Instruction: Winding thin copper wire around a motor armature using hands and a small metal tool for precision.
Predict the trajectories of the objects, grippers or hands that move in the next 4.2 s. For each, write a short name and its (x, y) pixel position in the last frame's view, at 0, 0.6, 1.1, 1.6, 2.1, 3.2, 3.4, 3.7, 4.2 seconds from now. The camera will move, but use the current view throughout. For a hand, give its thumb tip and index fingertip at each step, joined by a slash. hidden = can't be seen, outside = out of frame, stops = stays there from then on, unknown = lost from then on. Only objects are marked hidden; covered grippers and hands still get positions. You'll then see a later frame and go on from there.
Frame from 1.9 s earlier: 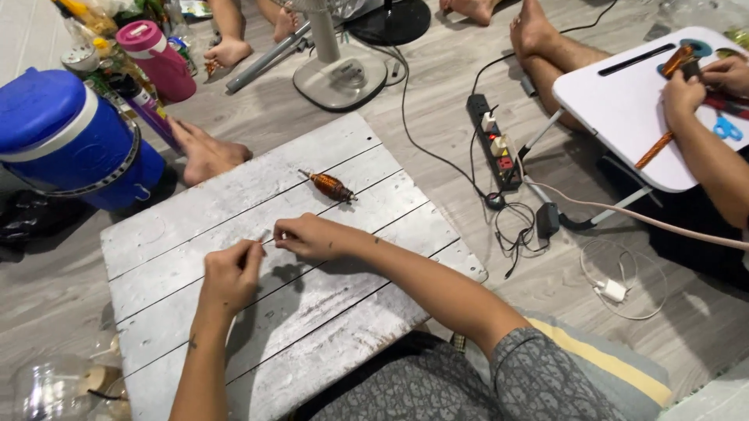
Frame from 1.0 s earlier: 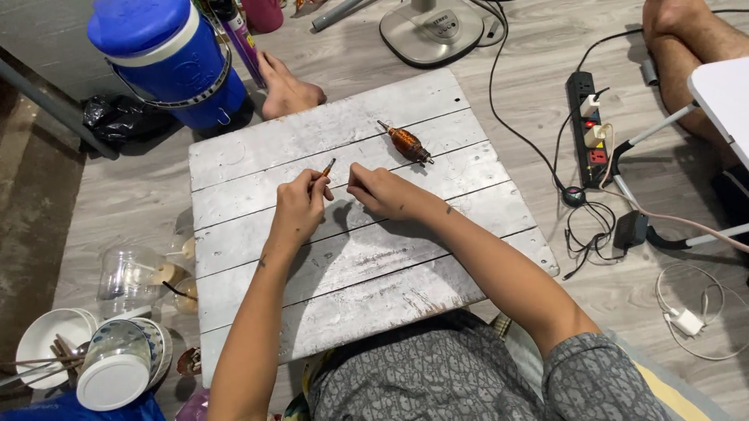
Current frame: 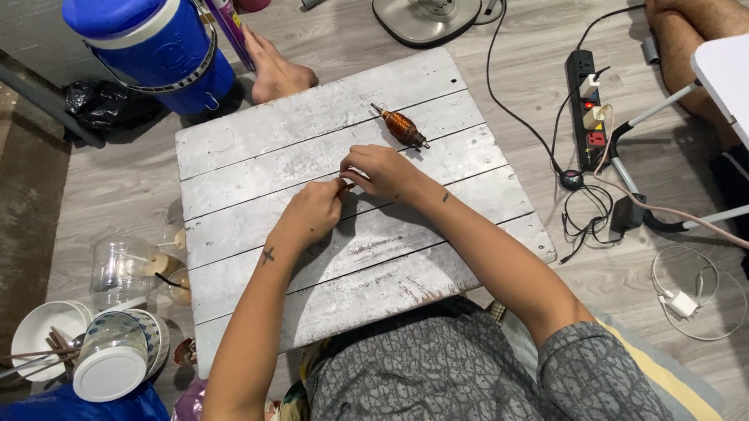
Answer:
thin metal rod wrapped in copper wire: (344, 187) (320, 164) (316, 163) (335, 191) (324, 172) (325, 169) (334, 189) (336, 190) (318, 170)
left hand: (335, 195)/(341, 200) (318, 166)/(322, 176) (318, 164)/(322, 180) (338, 196)/(337, 206) (325, 170)/(329, 184) (325, 174)/(333, 187) (337, 191)/(342, 206) (335, 196)/(340, 209) (317, 173)/(326, 186)
right hand: (343, 173)/(346, 170) (341, 184)/(345, 177) (339, 179)/(341, 176) (343, 182)/(342, 179) (344, 180)/(343, 178) (343, 182)/(345, 179) (347, 183)/(350, 183) (344, 185)/(347, 184) (349, 178)/(331, 166)

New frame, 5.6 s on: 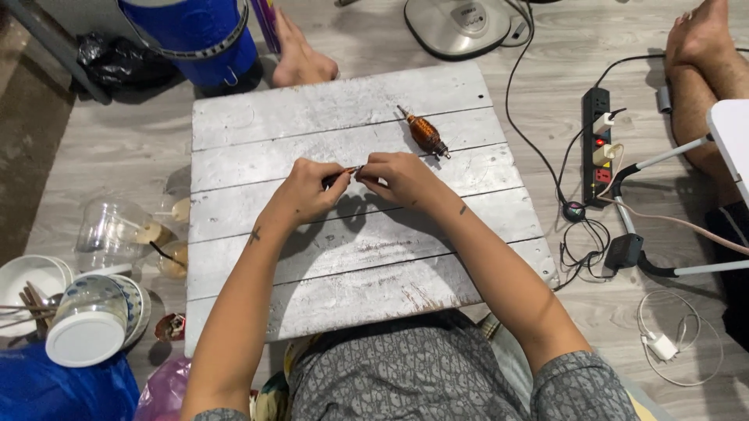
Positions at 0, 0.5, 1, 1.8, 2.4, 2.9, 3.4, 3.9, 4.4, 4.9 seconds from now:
thin metal rod wrapped in copper wire: (342, 174) (353, 196) (345, 169) (328, 158) (297, 165) (279, 162) (258, 155) (226, 154) (283, 146) (325, 152)
left hand: (348, 175)/(345, 187) (359, 199)/(355, 206) (345, 172)/(345, 179) (334, 158)/(341, 176) (293, 136)/(309, 155) (266, 131)/(284, 146) (237, 125)/(258, 134) (197, 124)/(218, 133) (290, 137)/(294, 156) (327, 158)/(323, 162)
right hand: (365, 180)/(364, 179) (366, 177)/(359, 175) (365, 183)/(363, 180) (365, 167)/(362, 169) (367, 169)/(351, 148) (367, 165)/(360, 130) (370, 167)/(366, 135) (392, 135)/(386, 134) (379, 155)/(375, 137) (577, 98)/(665, 65)

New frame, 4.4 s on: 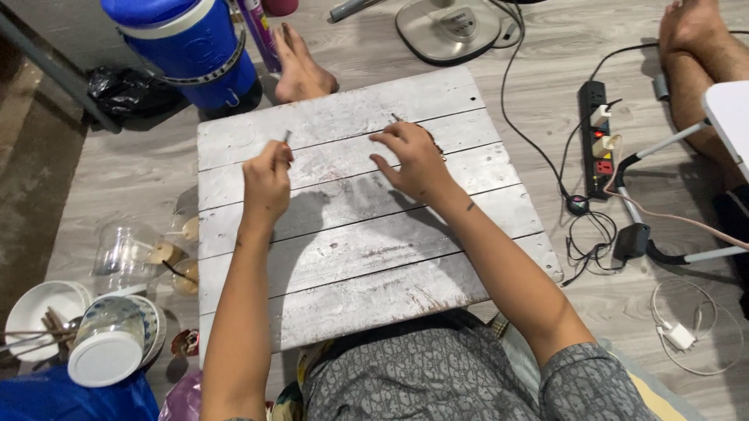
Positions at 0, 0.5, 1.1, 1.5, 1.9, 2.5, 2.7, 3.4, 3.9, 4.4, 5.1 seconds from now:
thin metal rod wrapped in copper wire: (280, 152) (322, 156) (333, 172) (334, 169) (337, 174) (348, 182) (344, 174) (345, 178) (350, 182) (342, 164) (339, 165)
left hand: (286, 143)/(291, 161) (324, 161)/(320, 165) (336, 177)/(327, 180) (338, 172)/(329, 179) (342, 175)/(332, 188) (348, 192)/(347, 200) (344, 178)/(346, 182) (348, 182)/(353, 185) (352, 184)/(354, 184) (341, 170)/(342, 170) (348, 167)/(344, 158)
right hand: (375, 156)/(371, 138) (567, 87)/(654, 48) (333, 172)/(342, 106) (338, 175)/(334, 133) (348, 179)/(346, 178) (359, 179)/(360, 179) (360, 180)/(360, 178) (366, 174)/(365, 174) (369, 172)/(368, 171) (368, 173)/(358, 168) (372, 176)/(361, 169)

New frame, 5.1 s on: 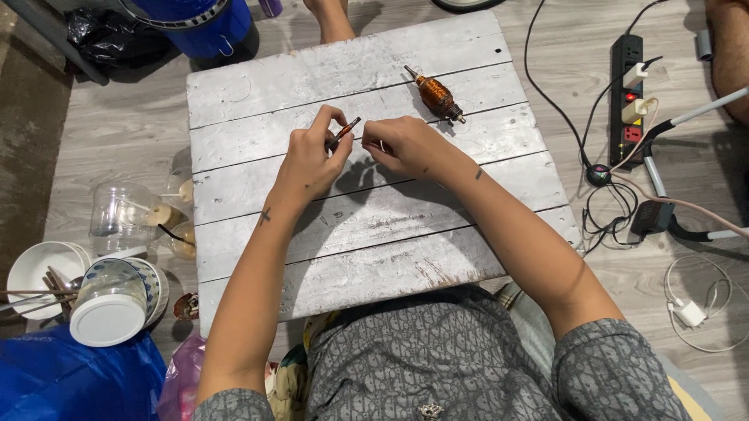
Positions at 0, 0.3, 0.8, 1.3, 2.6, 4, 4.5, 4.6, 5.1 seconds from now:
thin metal rod wrapped in copper wire: (339, 136) (341, 136) (349, 152) (348, 151) (313, 112) (340, 125) stops
left hand: (349, 137)/(345, 128) (352, 137)/(346, 130) (362, 152)/(354, 145) (360, 156)/(351, 149) (318, 107)/(326, 110) (348, 125)/(350, 130) (344, 120)/(347, 126) stops
right hand: (376, 147)/(364, 139) (377, 147)/(363, 138) (377, 142)/(376, 141) (368, 145)/(371, 143) (369, 126)/(362, 92) (368, 120)/(365, 112) (368, 118)/(363, 107) (368, 118)/(364, 109) (365, 126)/(360, 121)

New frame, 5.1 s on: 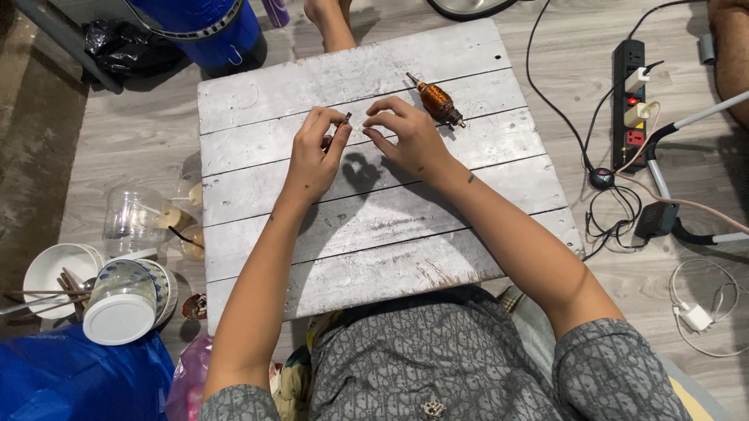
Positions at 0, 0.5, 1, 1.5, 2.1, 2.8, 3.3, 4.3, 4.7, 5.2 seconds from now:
thin metal rod wrapped in copper wire: (339, 126) (346, 130) (337, 157) (336, 156) (331, 153) (332, 153) (333, 153) (326, 166) (332, 165) (351, 134)
loose strand of thin copper wire: (357, 125) (367, 121) (369, 120) (363, 112) (359, 103) (364, 109) (366, 104) hidden hidden hidden
left hand: (349, 123)/(349, 128) (351, 123)/(361, 129) (344, 120)/(350, 127) (336, 112)/(343, 125) (328, 111)/(335, 121) (329, 111)/(336, 122) (331, 112)/(335, 119) (325, 121)/(322, 127) (334, 120)/(337, 129) (361, 136)/(359, 141)
right hand: (368, 129)/(364, 124) (374, 122)/(385, 129) (375, 123)/(395, 133) (374, 125)/(383, 100) (384, 116)/(383, 86) (385, 122)/(379, 84) (379, 115)/(385, 88) (375, 115)/(390, 126) (375, 123)/(379, 103) (368, 136)/(361, 119)

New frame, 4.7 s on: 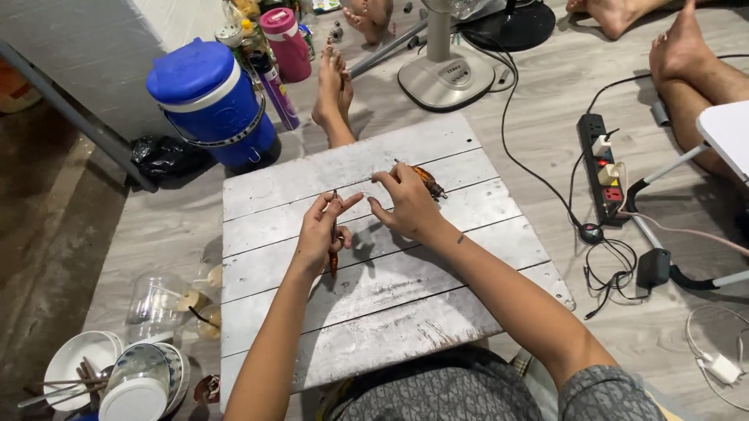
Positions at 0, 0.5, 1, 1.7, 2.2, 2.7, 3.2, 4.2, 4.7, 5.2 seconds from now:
thin metal rod wrapped in copper wire: (334, 236) (350, 208) (348, 209) (356, 222) (332, 219) (329, 222) (326, 204) (343, 208) (359, 223) (350, 214)
left hand: (335, 198)/(338, 205) (358, 210)/(358, 214) (355, 211)/(354, 213) (358, 232)/(367, 222) (340, 224)/(341, 214) (339, 224)/(349, 215) (341, 203)/(340, 190) (353, 213)/(352, 203) (361, 232)/(360, 230) (353, 212)/(356, 218)
right hand: (370, 198)/(373, 182) (365, 210)/(358, 196) (364, 210)/(366, 209) (371, 219)/(372, 217) (647, 151)/(689, 146) (361, 223)/(327, 189) (357, 216)/(350, 193) (365, 208)/(362, 208) (364, 211)/(360, 211) (368, 218)/(366, 217)

